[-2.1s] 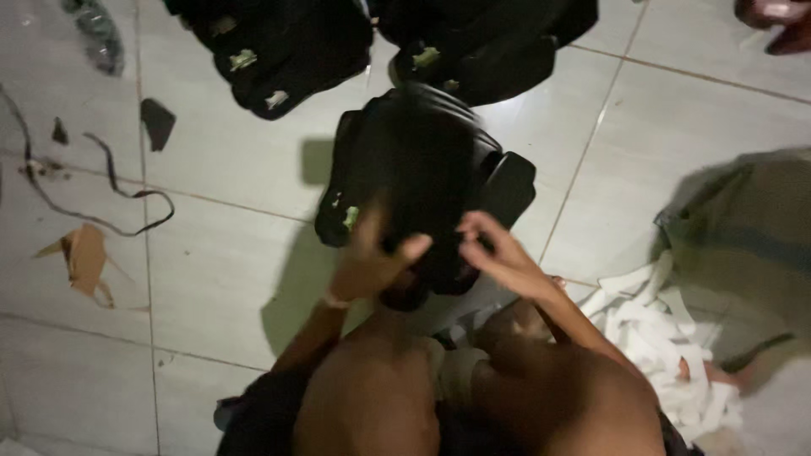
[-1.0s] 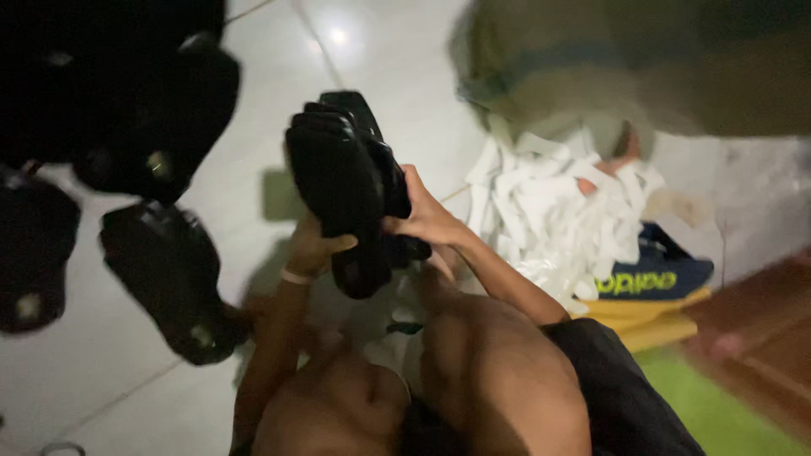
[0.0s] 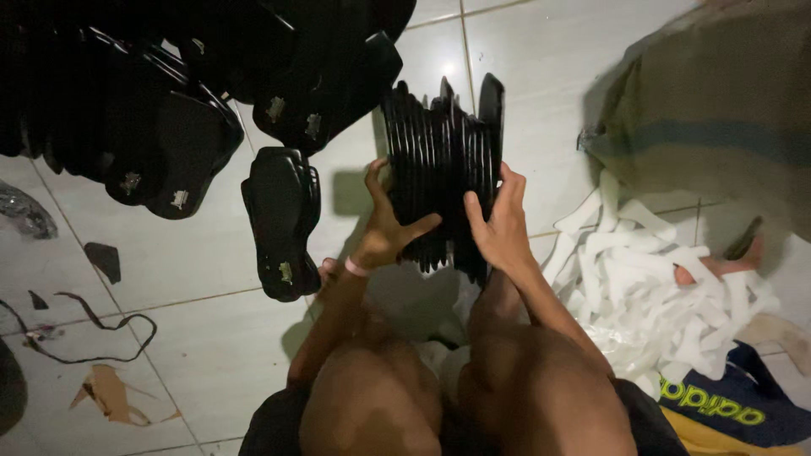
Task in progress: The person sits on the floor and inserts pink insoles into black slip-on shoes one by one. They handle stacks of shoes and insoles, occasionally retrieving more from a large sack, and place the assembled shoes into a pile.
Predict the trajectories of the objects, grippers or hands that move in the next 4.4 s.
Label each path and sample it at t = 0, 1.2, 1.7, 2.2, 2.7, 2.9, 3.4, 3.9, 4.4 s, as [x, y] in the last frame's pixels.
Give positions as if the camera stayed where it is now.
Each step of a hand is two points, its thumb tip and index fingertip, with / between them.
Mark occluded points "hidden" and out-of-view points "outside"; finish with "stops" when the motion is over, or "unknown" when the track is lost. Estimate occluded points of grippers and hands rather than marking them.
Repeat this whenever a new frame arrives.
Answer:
large stack of black insoles: [444, 177] [475, 169] [438, 157] [445, 128] [433, 148] [434, 152] [445, 188] stops
pink curved template piece: [713, 269] [713, 269] [713, 269] [713, 269] [713, 269] [713, 269] [713, 269] [713, 269] outside
left hand: [440, 217]/[384, 155] [454, 207]/[402, 159] [414, 187]/[380, 158] [442, 180]/[381, 146] [442, 175]/[391, 148] [426, 175]/[390, 148] [453, 209]/[436, 190] [268, 221]/[222, 213] [299, 248]/[253, 234]
right hand: [467, 190]/[497, 159] [459, 200]/[485, 161] [479, 196]/[495, 143] [451, 181]/[491, 142] [452, 171]/[486, 129] [464, 166]/[483, 132] [516, 201]/[538, 175] [715, 248]/[759, 250] [729, 234]/[776, 223]

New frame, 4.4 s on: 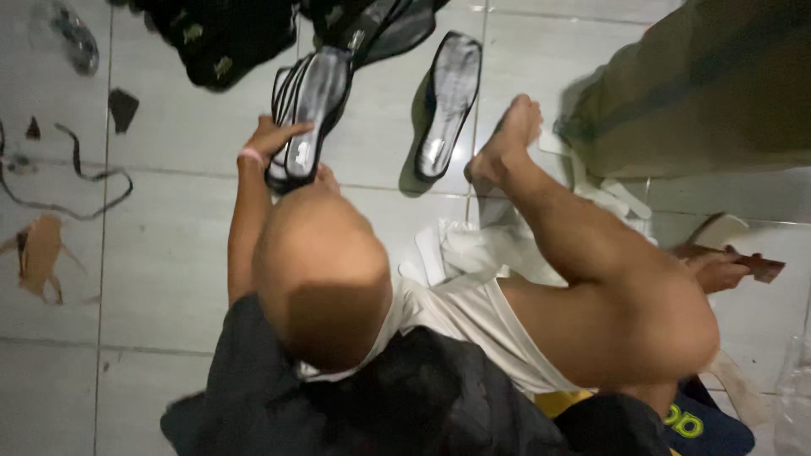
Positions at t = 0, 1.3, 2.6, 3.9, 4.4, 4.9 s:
small stack of black insoles: [309, 117] outside stops
pink curved template piece: [745, 263] [453, 118] [447, 118] [457, 113] [453, 108] [409, 86]
single black insole with logo: hidden [454, 89] [454, 89] [454, 89] [454, 89] [404, 52]
thin marking pen: hidden hidden hidden [460, 117] [487, 71] [518, 108]
left hand: [309, 125]/[270, 118] [433, 189]/[451, 128] [434, 190]/[455, 144] [442, 177]/[449, 158] [455, 155]/[443, 140] [414, 129]/[392, 105]
right hand: [669, 223]/[706, 219] [465, 129]/[473, 129] [509, 133]/[512, 124] [465, 116]/[462, 115] [505, 75]/[500, 75] [548, 105]/[537, 106]

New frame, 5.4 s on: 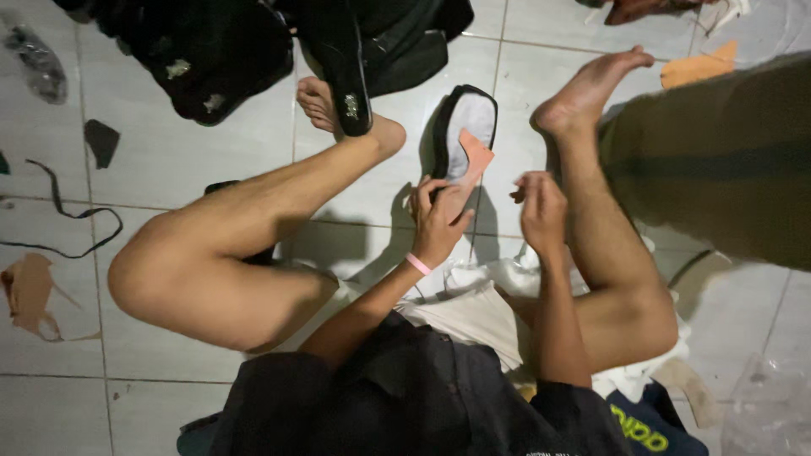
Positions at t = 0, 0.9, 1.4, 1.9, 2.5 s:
thin marking pen: [517, 194] hidden hidden hidden [472, 180]
left hand: [472, 214]/[457, 185] [438, 241]/[460, 204] [441, 245]/[464, 218] [446, 242]/[463, 217] [448, 234]/[462, 218]
right hand: [533, 177]/[522, 181] [464, 202]/[489, 154] [463, 204]/[488, 154] [521, 167]/[513, 165] [479, 184]/[470, 178]

